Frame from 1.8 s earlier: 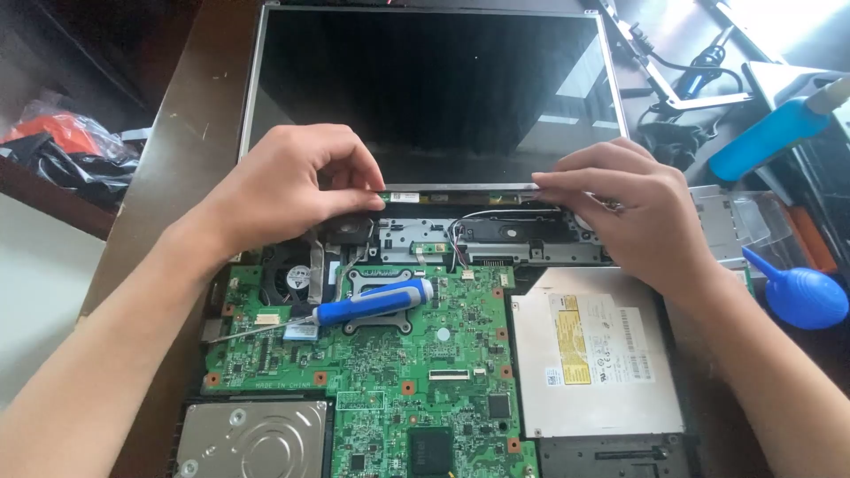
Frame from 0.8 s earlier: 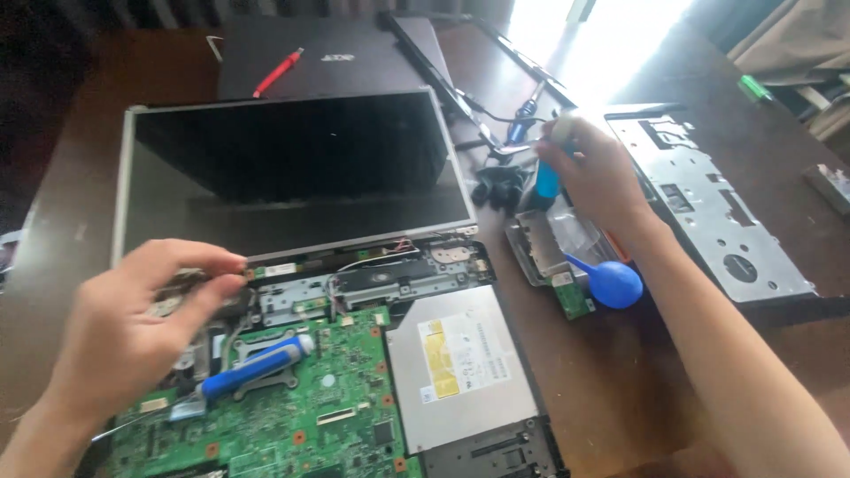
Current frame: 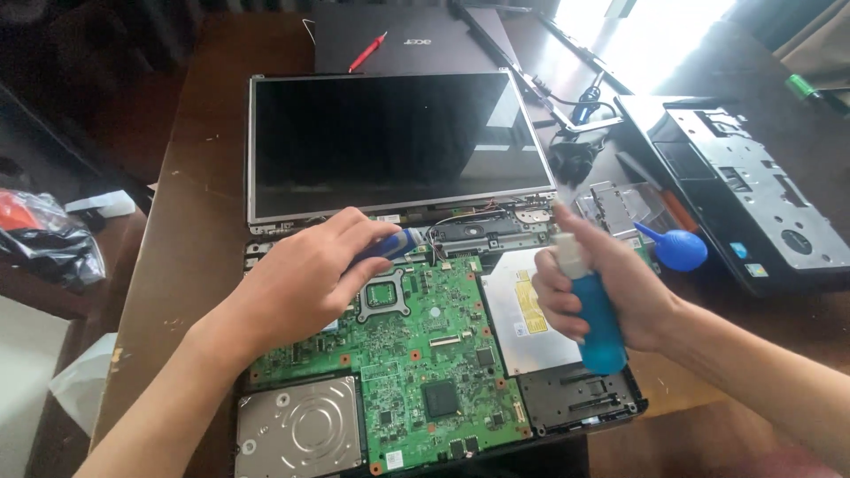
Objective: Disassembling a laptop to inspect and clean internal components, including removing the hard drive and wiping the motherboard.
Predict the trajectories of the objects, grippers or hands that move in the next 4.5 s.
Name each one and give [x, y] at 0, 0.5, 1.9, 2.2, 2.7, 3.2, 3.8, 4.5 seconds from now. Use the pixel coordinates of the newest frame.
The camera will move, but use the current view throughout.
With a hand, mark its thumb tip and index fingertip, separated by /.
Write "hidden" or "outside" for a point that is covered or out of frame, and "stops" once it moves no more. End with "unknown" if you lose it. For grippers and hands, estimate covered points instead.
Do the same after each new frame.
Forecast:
blue-handled screwdriver: [372, 252] [362, 241] [355, 236] [348, 236] [320, 199] [300, 187] [258, 166] [266, 164]
blue spray bottle: [594, 312] [621, 322] [612, 303] [598, 314] [504, 269] [437, 261] [339, 236] [486, 199]
left hand: [384, 267]/[393, 234] [379, 254]/[388, 216] [372, 250]/[381, 215] [370, 247]/[375, 212] [330, 216]/[327, 174] [316, 201]/[306, 161] [269, 169]/[256, 138] [277, 172]/[265, 141]
right hand: [554, 210]/[575, 290] [542, 245]/[580, 296] [656, 211]/[602, 305] [543, 239]/[572, 314] [455, 263]/[526, 290] [395, 263]/[459, 288] [291, 237]/[369, 248] [443, 200]/[508, 218]

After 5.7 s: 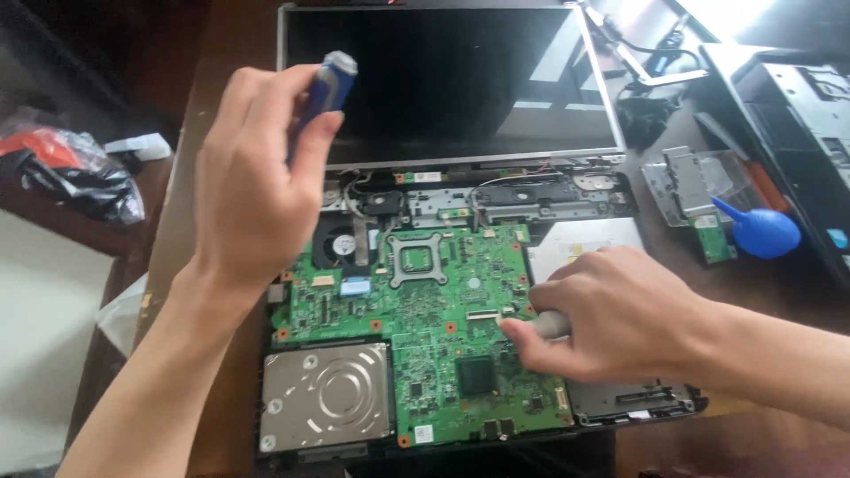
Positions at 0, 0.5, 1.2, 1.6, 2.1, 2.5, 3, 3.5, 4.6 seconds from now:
blue-handled screwdriver: [317, 106] [315, 106] [320, 107] [331, 114] [341, 120] [278, 211] [232, 397] [243, 390] [223, 414]
blue spray bottle: [558, 324] [395, 367] [450, 249] [682, 374] [636, 356] [446, 276] [453, 278] [455, 281] [470, 266]
hard drive in metal caddy: [327, 396] [327, 396] [327, 396] [327, 396] [327, 396] [327, 396] [327, 396] [334, 392] [299, 400]
left hand: [328, 116]/[318, 79] [328, 118]/[316, 80] [330, 116]/[320, 79] [337, 123]/[331, 93] [344, 131]/[339, 100] [339, 225]/[306, 199] [269, 365]/[263, 411] [264, 370]/[263, 410] [266, 400]/[248, 348]
right hand: [508, 330]/[580, 338] [341, 377]/[425, 370] [413, 245]/[478, 259] [640, 363]/[696, 388] [589, 362]/[648, 359] [393, 287]/[471, 296] [395, 290]/[466, 309] [404, 290]/[473, 305] [403, 278]/[458, 280]

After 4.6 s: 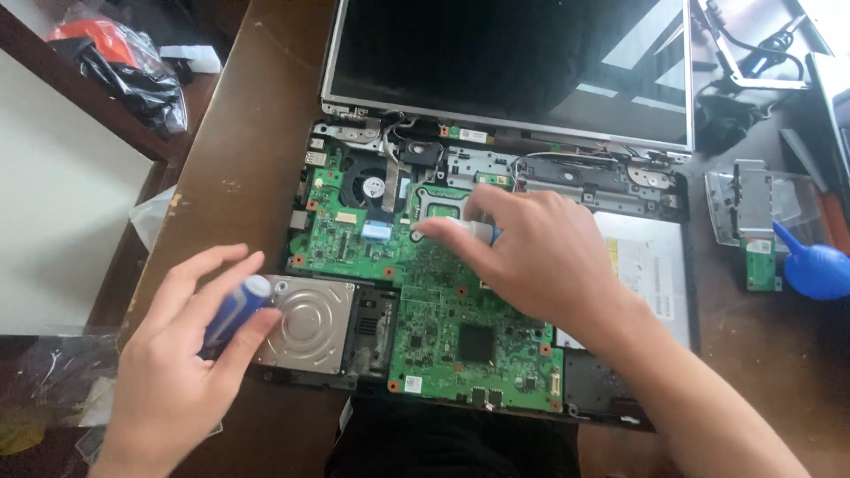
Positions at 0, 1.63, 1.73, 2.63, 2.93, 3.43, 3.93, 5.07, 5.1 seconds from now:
blue-handled screwdriver: [228, 319] [460, 396] [446, 356] [437, 204] outside [800, 283] outside [346, 56] [347, 60]
blue spray bottle: [493, 235] [510, 315] [510, 315] [619, 219] outside outside outside outside outside
hard drive in metal caddy: [300, 323] [523, 407] [519, 382] [478, 250] [763, 304] [754, 320] [740, 313] stops
left hand: [270, 315]/[262, 264] [502, 412]/[496, 379] [491, 379]/[488, 357] [464, 221]/[456, 198] [698, 285]/[782, 286] [738, 255]/[761, 270] [736, 206]/[780, 189] [322, 56]/[322, 18] [319, 58]/[320, 16]

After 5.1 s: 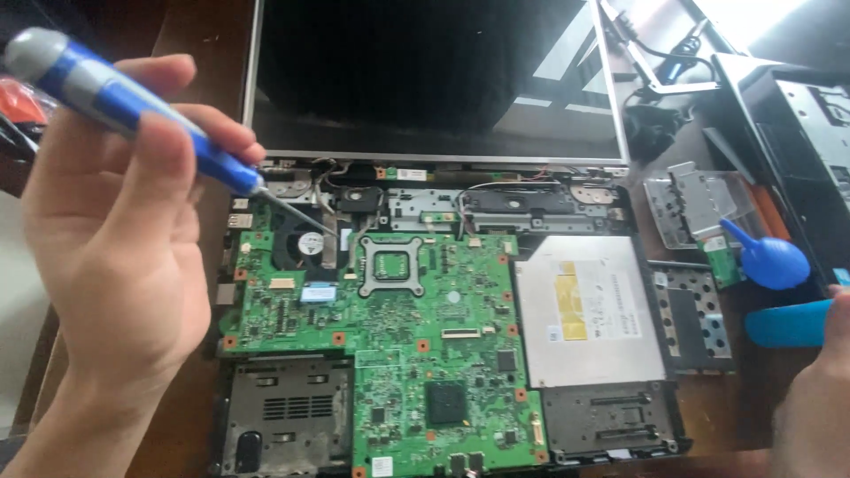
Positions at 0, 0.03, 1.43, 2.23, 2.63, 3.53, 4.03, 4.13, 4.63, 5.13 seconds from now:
blue-handled screwdriver: [186, 143] [193, 146] [262, 175] [168, 228] [191, 228] [190, 251] stops
blue spray bottle: [797, 324] [795, 324] outside [843, 336] stops
dark cleaning cloth: [659, 129] [659, 129] [659, 129] [659, 129] [653, 117] [590, 252] [594, 269] [619, 262] [649, 302] [696, 360]
left hand: [183, 131]/[186, 82] [181, 132]/[184, 80] [239, 141]/[268, 128] [195, 235]/[178, 187] [198, 238]/[174, 203] [602, 276]/[602, 212] [557, 302]/[596, 255] [552, 279]/[634, 234] [598, 304]/[659, 288] [695, 390]/[683, 360]
right hand: [832, 281]/[822, 276] [832, 281]/[822, 276] outside outside [637, 146]/[645, 128] [663, 309]/[659, 245] [657, 411]/[715, 281] [640, 453]/[720, 284] [635, 444]/[749, 282] [644, 404]/[738, 283]

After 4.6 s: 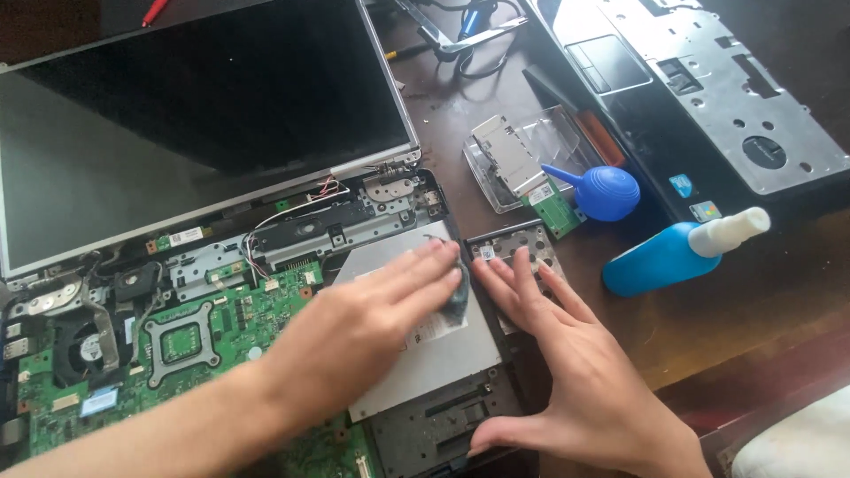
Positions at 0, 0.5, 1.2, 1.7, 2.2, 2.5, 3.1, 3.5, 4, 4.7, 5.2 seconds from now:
dark cleaning cloth: [454, 292] [483, 351] [431, 265] [420, 305] [421, 364] [391, 284] [391, 344] [356, 293] [376, 408] [425, 270] [443, 282]
left hand: [407, 309]/[459, 274] [480, 387]/[477, 352] [398, 268]/[434, 270] [415, 334]/[420, 333] [420, 397]/[427, 388] [354, 303]/[388, 292] [360, 384]/[394, 379] [336, 317]/[365, 330] [349, 470]/[376, 457] [410, 274]/[439, 269] [421, 262]/[451, 294]
right hand: [466, 451]/[516, 248] [470, 404]/[507, 252] [475, 394]/[464, 291] [476, 394]/[464, 294] [477, 397]/[467, 294] [477, 397]/[467, 297] [479, 401]/[470, 297] [484, 400]/[471, 295] [484, 401]/[472, 292] [480, 401]/[469, 299] [479, 400]/[473, 306]

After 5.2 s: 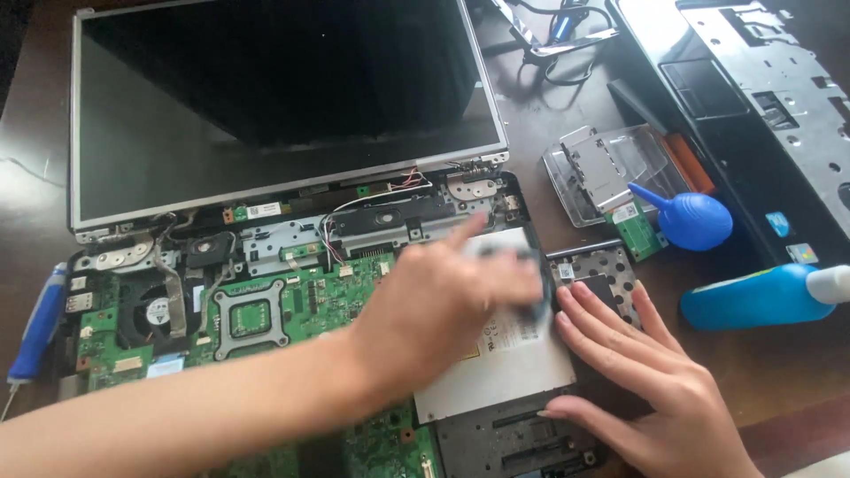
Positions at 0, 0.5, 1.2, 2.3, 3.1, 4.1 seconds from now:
dark cleaning cloth: [533, 289] [498, 206] [481, 213] hidden [468, 196] [418, 227]
left hand: [514, 266]/[539, 302] [477, 195]/[519, 191] [466, 216]/[494, 218] [490, 212]/[514, 230] [444, 170]/[471, 188] [389, 236]/[402, 251]
right hand: [547, 415]/[555, 318] [545, 418]/[554, 317] [547, 418]/[550, 318] [398, 467]/[410, 408] [543, 302]/[439, 345] [580, 143]/[485, 245]

